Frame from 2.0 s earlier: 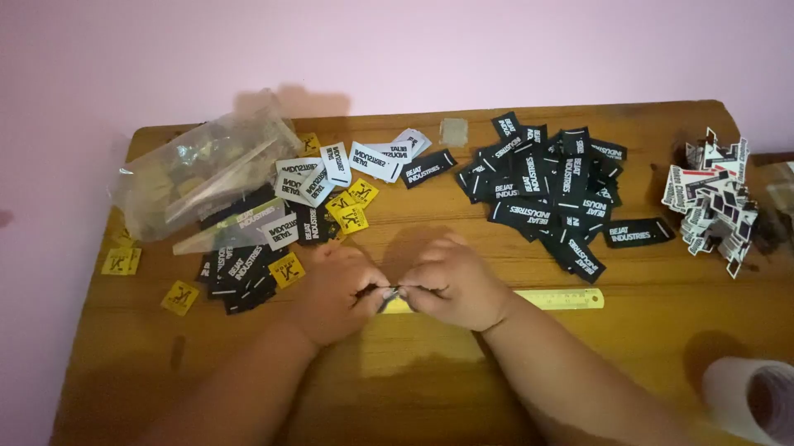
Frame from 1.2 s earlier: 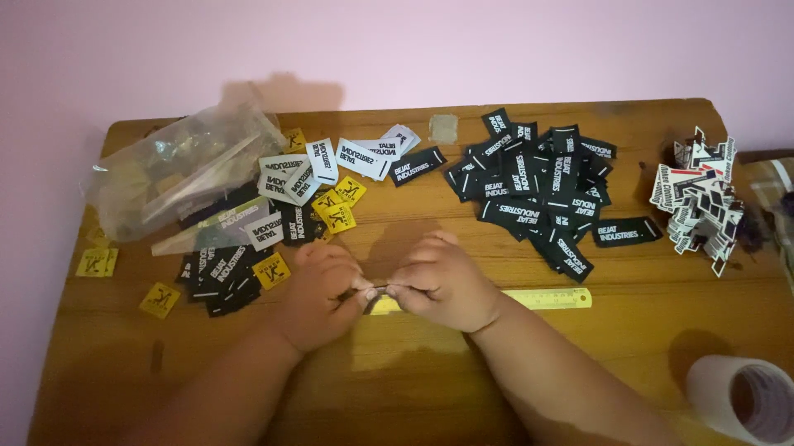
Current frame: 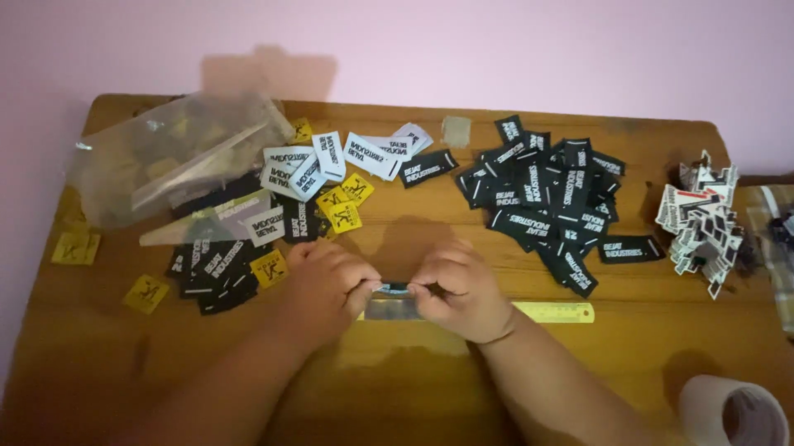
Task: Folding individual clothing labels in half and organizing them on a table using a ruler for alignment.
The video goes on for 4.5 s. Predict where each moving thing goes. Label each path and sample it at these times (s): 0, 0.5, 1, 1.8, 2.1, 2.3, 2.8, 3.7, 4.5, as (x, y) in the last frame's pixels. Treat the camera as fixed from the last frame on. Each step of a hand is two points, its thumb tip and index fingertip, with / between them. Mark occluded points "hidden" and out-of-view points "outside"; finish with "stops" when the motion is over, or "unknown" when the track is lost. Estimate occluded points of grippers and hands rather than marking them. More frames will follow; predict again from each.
left hand: (376, 287)/(372, 284) (396, 313)/(392, 289) (385, 294)/(379, 292) (385, 298)/(378, 294) (382, 298)/(381, 295) (377, 288)/(372, 280) (378, 289)/(374, 291) (386, 305)/(385, 287) (379, 301)/(381, 300)
right hand: (408, 283)/(411, 287) (395, 290)/(395, 290) (408, 283)/(403, 281) (395, 288)/(398, 294) (394, 296)/(397, 292) (410, 284)/(404, 281) (399, 289)/(392, 287) (393, 296)/(392, 289) (392, 301)/(390, 300)

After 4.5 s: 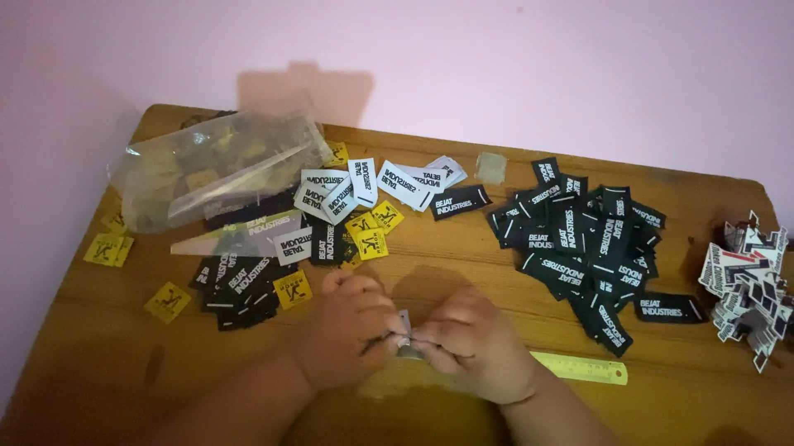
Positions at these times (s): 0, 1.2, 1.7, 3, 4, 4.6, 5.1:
black BEJAT INDUSTRIES clothing label: (404, 333) (411, 335) (411, 315) (403, 355) (412, 356) (403, 321) (393, 344)
left hand: (399, 339)/(400, 338) (407, 336)/(397, 344) (382, 321)/(389, 332) (408, 340)/(400, 348) (412, 340)/(410, 343) (381, 302)/(386, 307) (413, 362)/(410, 331)
right hand: (414, 342)/(412, 341) (414, 342)/(413, 335) (439, 315)/(434, 310) (409, 349)/(416, 344) (411, 345)/(419, 348) (429, 325)/(433, 326) (414, 339)/(425, 345)

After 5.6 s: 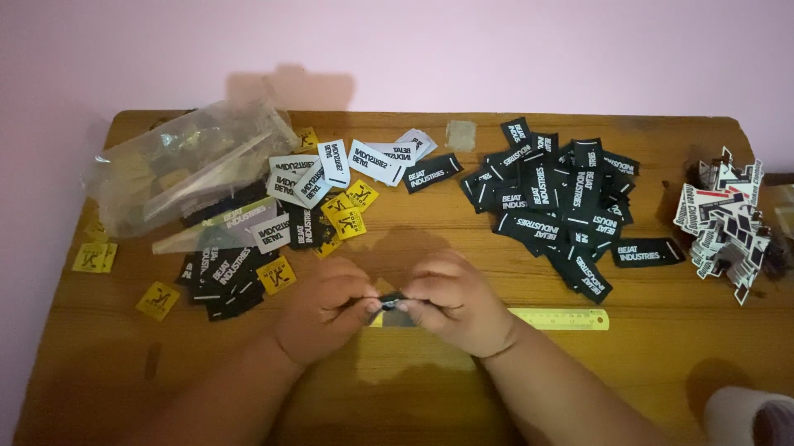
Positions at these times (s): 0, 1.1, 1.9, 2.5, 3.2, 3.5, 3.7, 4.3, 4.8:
black BEJAT INDUSTRIES clothing label: (390, 301) (384, 304) (384, 299) (388, 278) (394, 285) (399, 277) (398, 274) (400, 268) (407, 269)
yellowish metal ruler: (484, 318) (484, 318) (484, 318) (484, 318) (484, 318) (481, 315) (484, 313) (491, 304) (492, 305)
left hand: (380, 300)/(376, 305) (375, 291)/(372, 299) (358, 278)/(366, 276) (366, 279)/(369, 276) (367, 289)/(376, 284) (368, 288)/(374, 280) (369, 292)/(373, 274) (379, 298)/(381, 279) (381, 298)/(379, 267)
right hand: (400, 297)/(399, 300) (395, 306)/(396, 302) (399, 295)/(402, 301) (419, 278)/(409, 280) (416, 302)/(408, 296) (413, 317)/(414, 282) (416, 316)/(415, 278) (424, 299)/(426, 281) (423, 287)/(435, 280)

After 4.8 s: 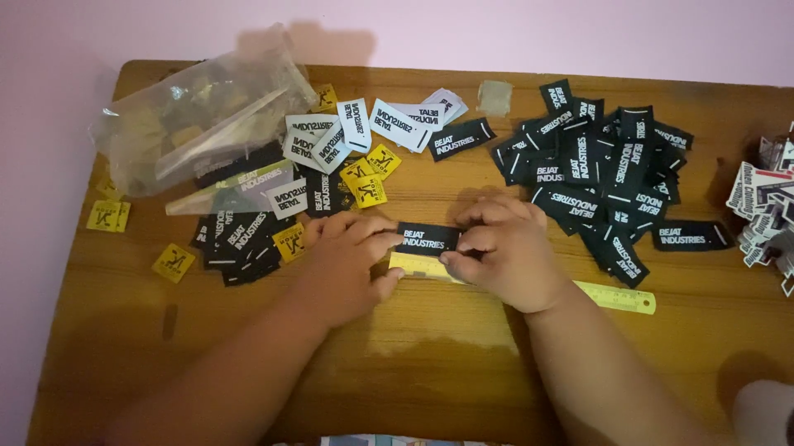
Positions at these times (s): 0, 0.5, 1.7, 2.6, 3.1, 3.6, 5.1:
left hand: (401, 270)/(400, 237) (399, 273)/(400, 246) (401, 273)/(399, 240) (402, 270)/(407, 257) (402, 270)/(398, 245) (400, 271)/(399, 234) (395, 264)/(394, 257)
right hand: (446, 260)/(459, 253) (450, 253)/(453, 246) (451, 259)/(451, 246) (436, 281)/(429, 262) (436, 268)/(437, 267) (436, 268)/(434, 265) (443, 251)/(442, 242)

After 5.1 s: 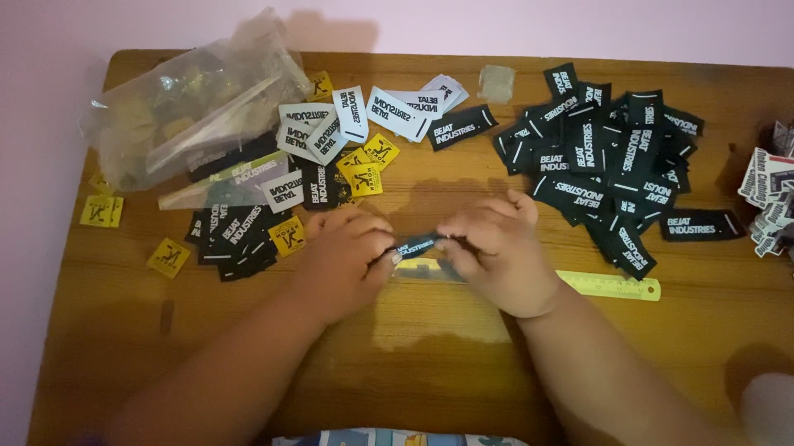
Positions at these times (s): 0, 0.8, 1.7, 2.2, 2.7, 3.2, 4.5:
black BEJAT INDUSTRIES clothing label: (419, 245) (412, 214) (410, 225) stops
left hand: (394, 258)/(393, 250) (384, 242)/(394, 253) (384, 249)/(388, 224) (391, 252)/(395, 239) (389, 248)/(394, 240) (391, 249)/(393, 241) (387, 254)/(393, 238)
right hand: (443, 244)/(441, 235) (457, 230)/(466, 205) (424, 258)/(423, 249) (422, 271)/(423, 255) (423, 268)/(422, 254) (420, 270)/(420, 259) (420, 272)/(420, 263)

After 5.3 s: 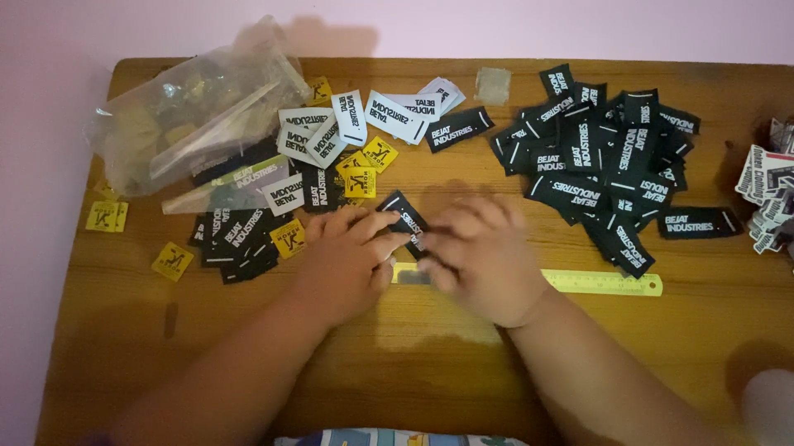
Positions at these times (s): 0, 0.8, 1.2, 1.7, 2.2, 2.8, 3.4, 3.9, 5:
black BEJAT INDUSTRIES clothing label: (407, 224) (417, 228) (416, 241) (416, 238) (418, 235) stops
left hand: (393, 259)/(403, 237) (384, 249)/(392, 233) (397, 259)/(399, 235) (395, 283)/(402, 238) (394, 268)/(391, 224) (401, 273)/(395, 238) (398, 266)/(393, 248) stops
right hand: (421, 264)/(424, 244) (423, 268)/(425, 252) (423, 264)/(430, 258) (425, 264)/(426, 257) (425, 262)/(427, 252) (422, 270)/(424, 250) (422, 268)/(436, 254) (426, 267)/(445, 255) (439, 242)/(452, 226)

